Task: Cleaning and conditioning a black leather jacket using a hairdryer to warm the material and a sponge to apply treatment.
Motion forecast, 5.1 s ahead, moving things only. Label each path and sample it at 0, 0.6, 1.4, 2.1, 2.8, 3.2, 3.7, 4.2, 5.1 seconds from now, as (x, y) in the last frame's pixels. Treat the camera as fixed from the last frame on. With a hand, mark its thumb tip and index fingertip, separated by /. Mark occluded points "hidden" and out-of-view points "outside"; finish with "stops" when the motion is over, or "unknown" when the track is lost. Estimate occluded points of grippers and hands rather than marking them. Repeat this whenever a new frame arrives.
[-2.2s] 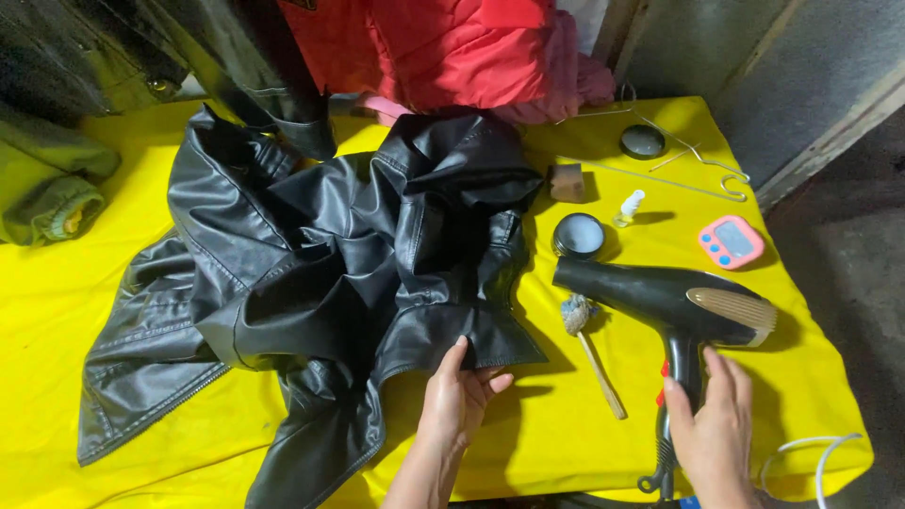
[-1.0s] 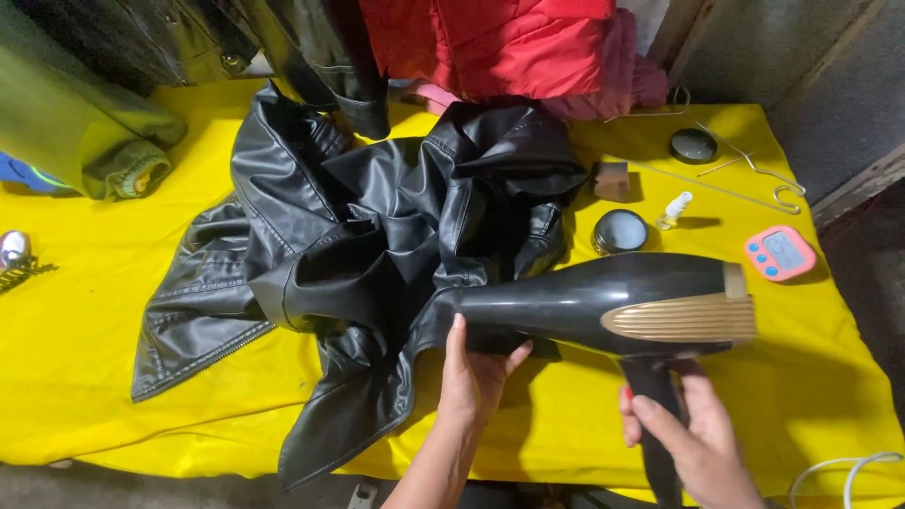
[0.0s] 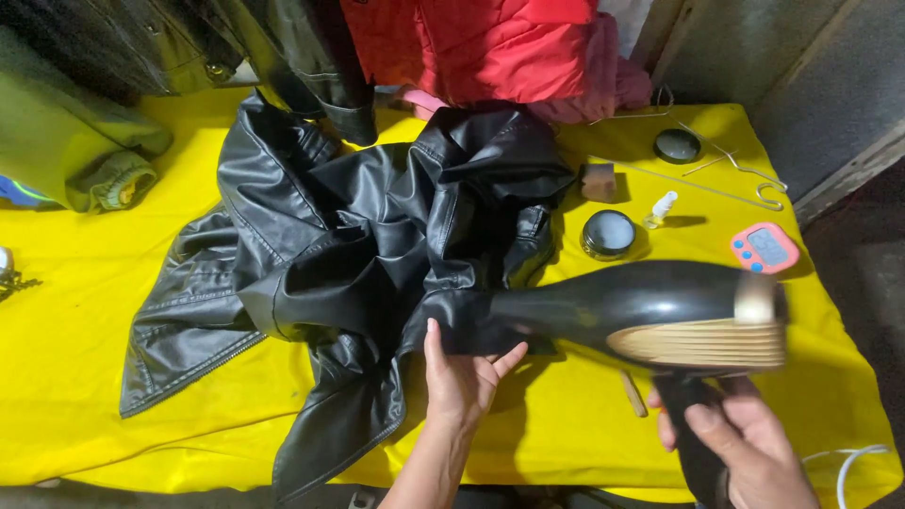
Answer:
black and gold hair dryer: (665, 320) (693, 309) (673, 301) stops
black leather jacket: (362, 269) (364, 270) (361, 268) (363, 265) (377, 266) stops
sponge applicator with wooden handle: (631, 389) (631, 389) (595, 313) (615, 238) (613, 228) (425, 350) (477, 307) (489, 311) (513, 316)
left hand: (428, 315)/(470, 301) (432, 318)/(466, 304) (448, 330)/(478, 314) (449, 338)/(478, 324) (442, 387)/(448, 374) (389, 386)/(406, 369) (406, 385)/(418, 364) (432, 387)/(452, 378) (522, 351)/(546, 346)
right hand: (696, 413)/(676, 377) (726, 357)/(685, 353) (601, 345)/(607, 308) (628, 248)/(626, 226) (635, 225)/(617, 221) (461, 351)/(442, 332) (509, 317)/(499, 298) (521, 320)/(510, 300) (551, 329)/(534, 306)

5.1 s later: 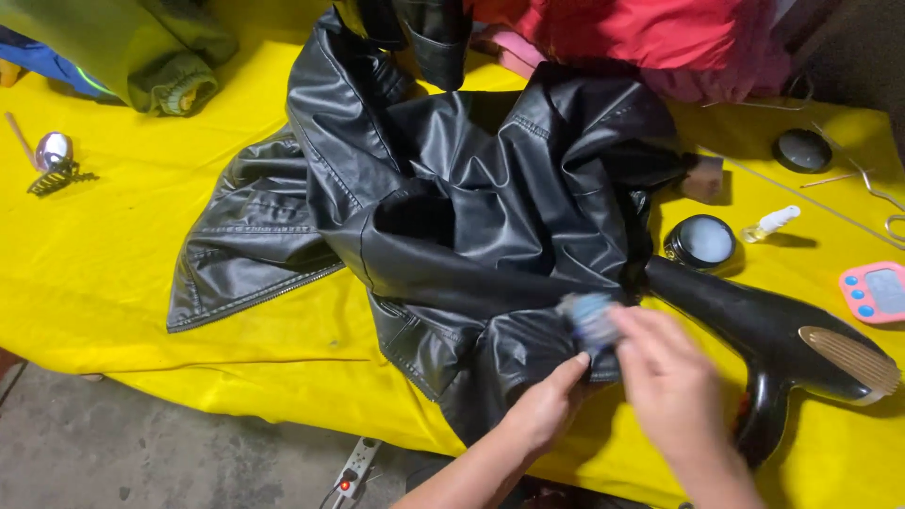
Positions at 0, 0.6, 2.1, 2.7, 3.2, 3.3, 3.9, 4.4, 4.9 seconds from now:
sponge applicator with wooden handle: (590, 320) (545, 348) (663, 334) (699, 339) (683, 352) stops
small spray bottle with white nozzle: (769, 223) (769, 223) (769, 223) (769, 223) (769, 223) (769, 223) (821, 195) (593, 290) (551, 303)
left hand: (584, 353)/(606, 352) (528, 347)/(582, 336) (523, 350)/(546, 328) (523, 376)/(482, 335) (453, 326)/(473, 297) (466, 328)/(472, 300) (515, 317)/(499, 289) (498, 282)/(528, 267) (484, 285)/(503, 271)
right hand: (628, 342)/(613, 312) (569, 365)/(552, 335) (683, 370)/(663, 328) (709, 369)/(699, 329) (778, 284)/(799, 268) (789, 235)/(821, 240) (797, 183)/(805, 189) (561, 309)/(568, 246) (542, 320)/(518, 264)

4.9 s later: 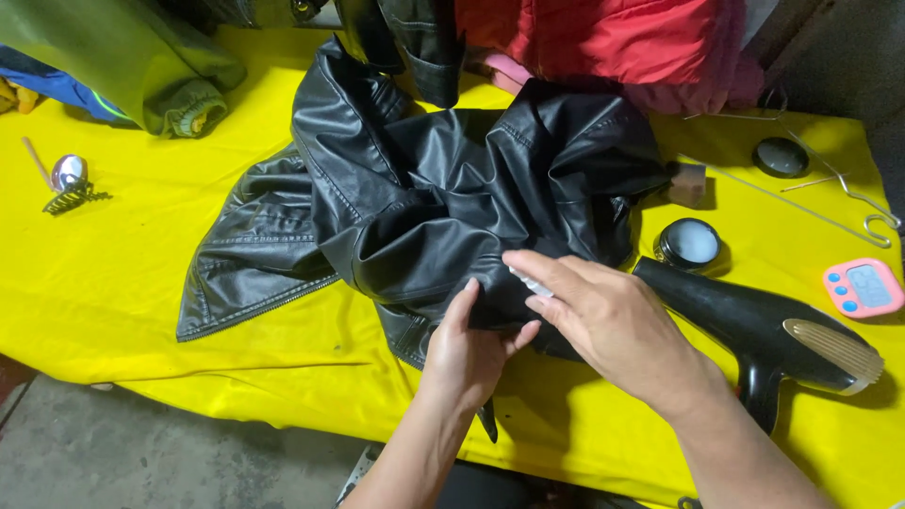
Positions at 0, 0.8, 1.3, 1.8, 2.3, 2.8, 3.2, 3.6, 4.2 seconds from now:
small spray bottle with white nozzle: (534, 284) (566, 284) (583, 284) (598, 307) (758, 188) (759, 205) (752, 221) stops
left hand: (477, 280)/(495, 269) (469, 281)/(487, 272) (478, 290)/(509, 277) (471, 291)/(510, 279) (473, 296)/(499, 282) (473, 302)/(488, 289) (474, 305)/(490, 291) stops
right hand: (531, 309)/(507, 255) (579, 332)/(550, 294) (589, 295)/(571, 256) (601, 322)/(581, 280) (729, 203)/(747, 176) (729, 219)/(748, 205) (740, 207)/(812, 176) (681, 327)/(703, 293) (651, 354)/(673, 325)

